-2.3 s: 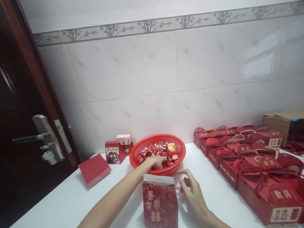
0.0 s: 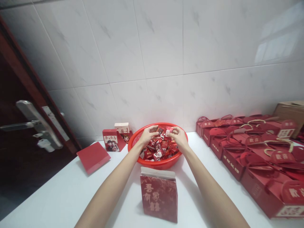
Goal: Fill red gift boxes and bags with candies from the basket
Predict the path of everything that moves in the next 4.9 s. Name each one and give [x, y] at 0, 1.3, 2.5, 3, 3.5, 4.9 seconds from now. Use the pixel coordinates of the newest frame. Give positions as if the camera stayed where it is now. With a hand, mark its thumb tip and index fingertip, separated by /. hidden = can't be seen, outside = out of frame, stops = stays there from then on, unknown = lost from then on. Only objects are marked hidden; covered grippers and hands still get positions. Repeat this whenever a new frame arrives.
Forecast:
left hand: [161, 134]/[160, 127] [162, 160]/[169, 154] [166, 154]/[169, 152] [166, 161]/[167, 154] [160, 159]/[164, 157] [163, 135]/[159, 131]

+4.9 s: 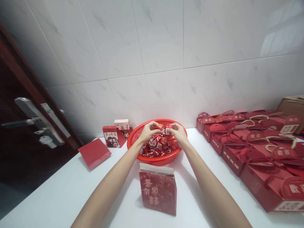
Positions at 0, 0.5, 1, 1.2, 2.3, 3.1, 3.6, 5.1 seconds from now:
left hand: [162, 131]/[158, 128] [161, 130]/[158, 127] [162, 130]/[159, 126] [164, 131]/[161, 128] [164, 132]/[163, 128] [165, 134]/[164, 127] [164, 134]/[164, 123] [155, 128]/[154, 124]
right hand: [167, 128]/[170, 128] [167, 128]/[169, 127] [168, 128]/[169, 125] [168, 128]/[169, 126] [169, 128]/[170, 126] [167, 128]/[168, 127] [167, 129]/[167, 128] [162, 127]/[162, 124]

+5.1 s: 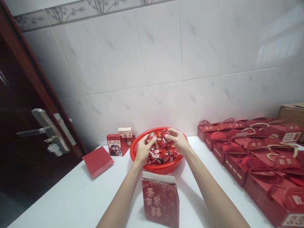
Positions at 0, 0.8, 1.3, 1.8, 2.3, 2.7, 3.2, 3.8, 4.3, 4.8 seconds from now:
red gift bag with gold characters: [161, 200] [161, 200] [167, 197] [168, 204] [168, 203] [168, 203] [168, 205] [168, 204] stops
handful of red wrapped candies: [163, 137] [166, 139] [172, 157] [164, 171] [160, 176] [161, 176] [160, 183] [161, 175] [163, 173] hidden
left hand: [158, 137]/[156, 133] [147, 166]/[148, 166] [162, 179]/[162, 177] [164, 201]/[168, 182] [163, 202]/[168, 178] [164, 202]/[168, 177] [164, 204]/[169, 175] [165, 204]/[170, 175] [164, 201]/[167, 175] [165, 201]/[166, 170]
right hand: [164, 136]/[164, 133] [166, 139]/[164, 131] [177, 156]/[166, 150] [170, 171]/[155, 173] [170, 172]/[157, 181] [169, 171]/[157, 179] [165, 178]/[155, 188] [164, 180]/[160, 185] [165, 176]/[160, 182] [163, 168]/[159, 169]

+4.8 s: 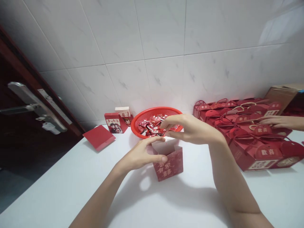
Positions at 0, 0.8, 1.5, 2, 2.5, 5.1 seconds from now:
red gift bag with gold characters: [168, 161] [180, 166] [193, 175] [249, 148] [288, 122] hidden
left hand: [167, 158]/[167, 138] [175, 156]/[172, 136] [183, 162]/[181, 147] [175, 163]/[177, 154] [184, 169]/[184, 169] [76, 161]/[81, 149]
right hand: [167, 133]/[163, 135] [189, 155]/[186, 141] [205, 159]/[198, 155] [276, 135]/[264, 136] outside/[297, 114] unknown

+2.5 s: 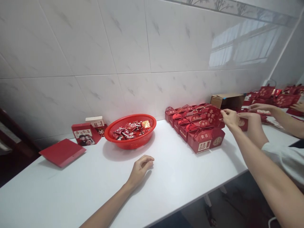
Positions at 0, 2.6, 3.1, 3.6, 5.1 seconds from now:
plain red gift bag with window: [63, 153] [63, 153] [61, 150] [72, 155] [130, 156]
left hand: [153, 161]/[154, 162] [32, 181]/[38, 167] [68, 159]/[72, 153] [54, 137]/[62, 139] unknown

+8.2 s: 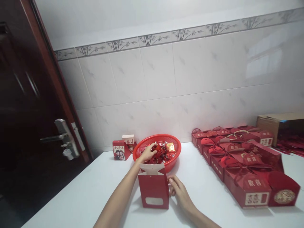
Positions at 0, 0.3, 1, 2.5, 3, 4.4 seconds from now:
left hand: [155, 151]/[159, 145] [154, 149]/[157, 143] [154, 146]/[153, 138] [153, 146]/[149, 139] [152, 144]/[150, 140] [152, 141]/[156, 142]
right hand: [169, 177]/[165, 182] [169, 178]/[165, 183] [158, 144]/[161, 139] [157, 146]/[159, 136] [165, 145]/[163, 138] [160, 144]/[163, 145]

